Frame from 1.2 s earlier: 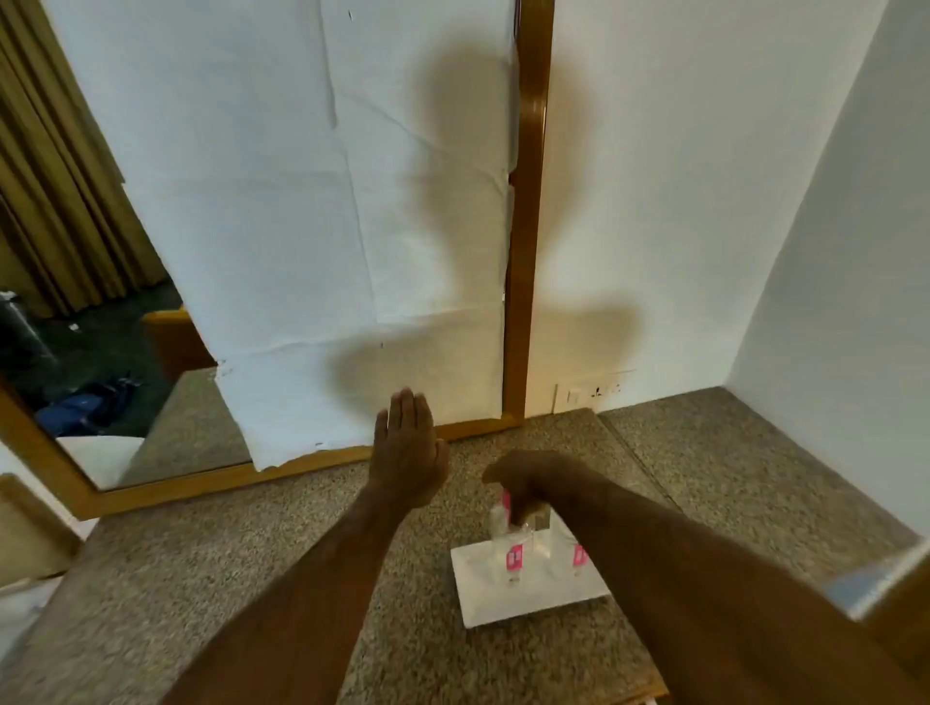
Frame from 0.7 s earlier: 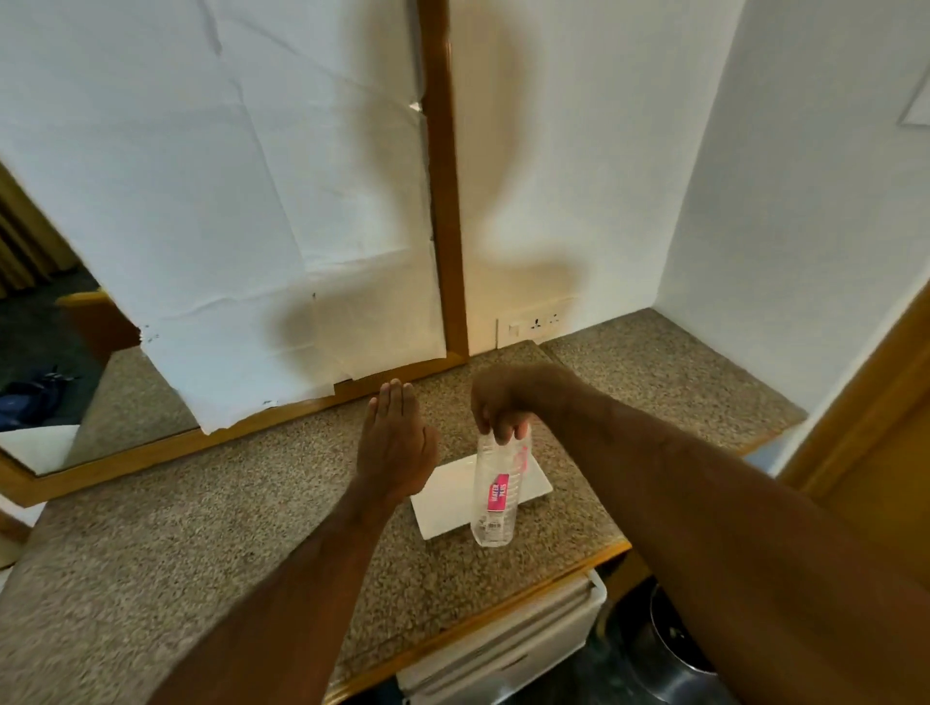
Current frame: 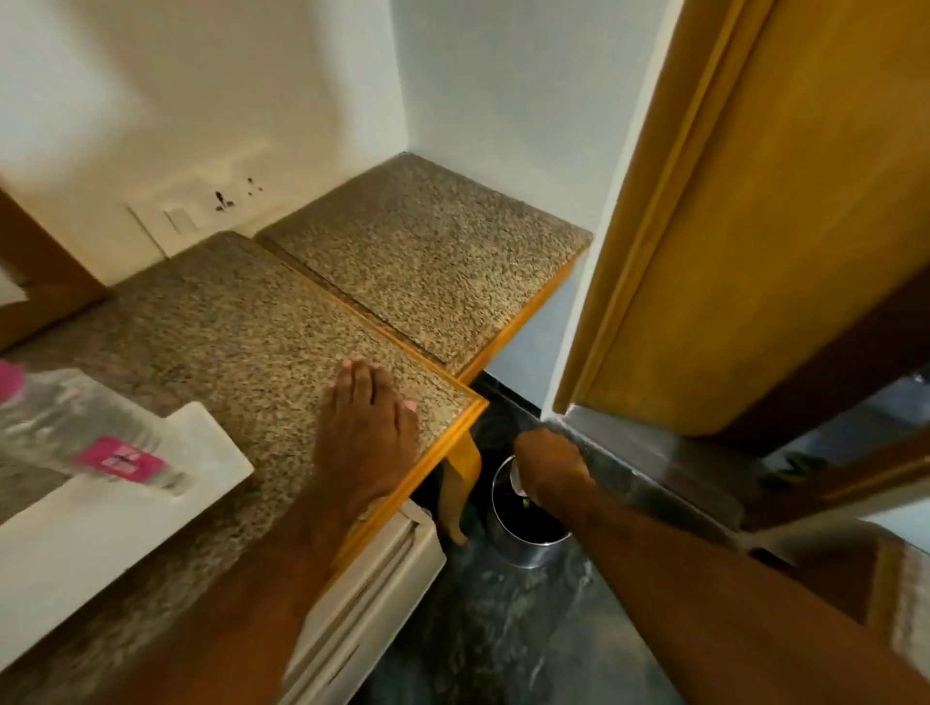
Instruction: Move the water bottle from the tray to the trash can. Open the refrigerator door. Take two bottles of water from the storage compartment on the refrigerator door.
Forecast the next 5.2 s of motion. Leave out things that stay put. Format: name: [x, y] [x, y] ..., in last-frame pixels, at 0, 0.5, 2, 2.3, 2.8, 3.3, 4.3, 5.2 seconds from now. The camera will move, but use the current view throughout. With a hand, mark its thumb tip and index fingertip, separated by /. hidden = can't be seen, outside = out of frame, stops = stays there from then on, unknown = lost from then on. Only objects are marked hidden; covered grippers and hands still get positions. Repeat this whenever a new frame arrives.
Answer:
clear water bottle with pink cap and label: [519, 480] [527, 523] stops
white mini refrigerator door: [371, 611] [371, 611] [368, 639] [402, 661] [488, 649] [550, 636] [533, 638] [533, 638]
clear water bottle with pink cap and label: hidden hidden hidden hidden [428, 656] [452, 617] [457, 611] [454, 609]
clear water bottle with pink cap and label: hidden hidden hidden hidden [455, 628] [469, 630] [497, 635] [487, 649]
left hand: [406, 410]/[377, 382] [403, 405]/[377, 372] outside outside outside/[394, 666] [458, 647]/[458, 607] [457, 615]/[457, 603] [455, 609]/[455, 595]
right hand: [528, 469]/[527, 458] [520, 456]/[519, 456] outside outside outside/[525, 703] outside [528, 684]/[534, 662] [529, 682]/[523, 681]

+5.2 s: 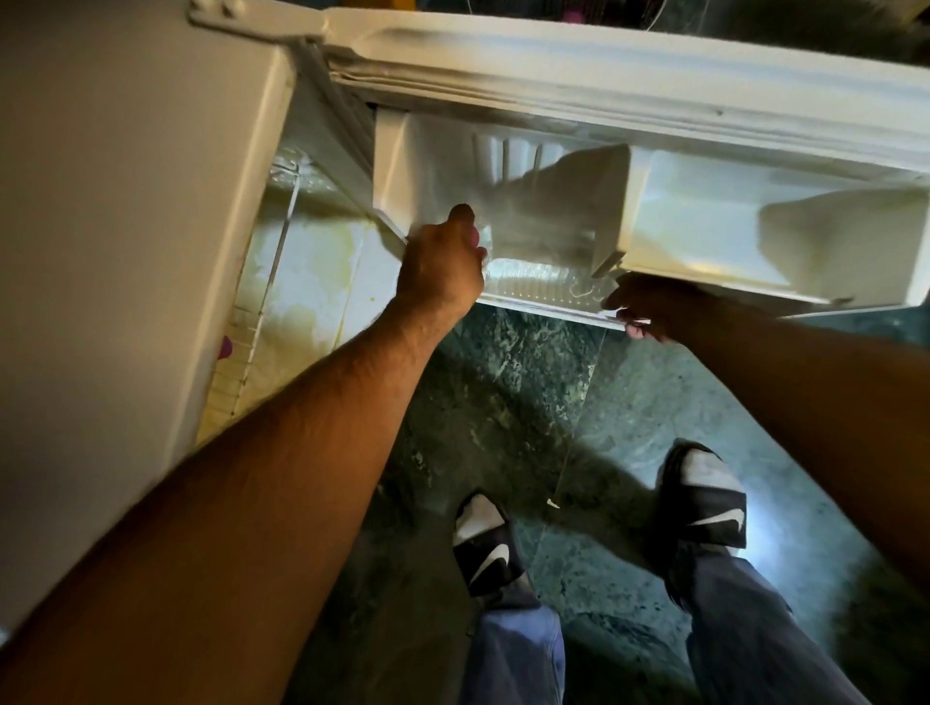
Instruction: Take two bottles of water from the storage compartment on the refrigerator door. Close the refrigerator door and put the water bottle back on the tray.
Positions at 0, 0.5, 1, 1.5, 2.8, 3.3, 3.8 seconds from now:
white mini refrigerator door: [632, 160] [632, 160] [632, 160] [632, 160] [212, 375] hidden hidden
clear water bottle with pink cap and label: [472, 247] [476, 253] [420, 303] [390, 321] hidden hidden hidden
clear water bottle with pink cap and label: [545, 286] [528, 290] [609, 262] outside [365, 415] hidden hidden
left hand: [473, 245]/[466, 225] [470, 286]/[458, 278] [418, 318]/[369, 295] [389, 349]/[314, 327] unknown
right hand: [621, 305]/[611, 306] [550, 326]/[563, 300] [681, 315]/[694, 243] outside [253, 425]/[257, 397] unknown

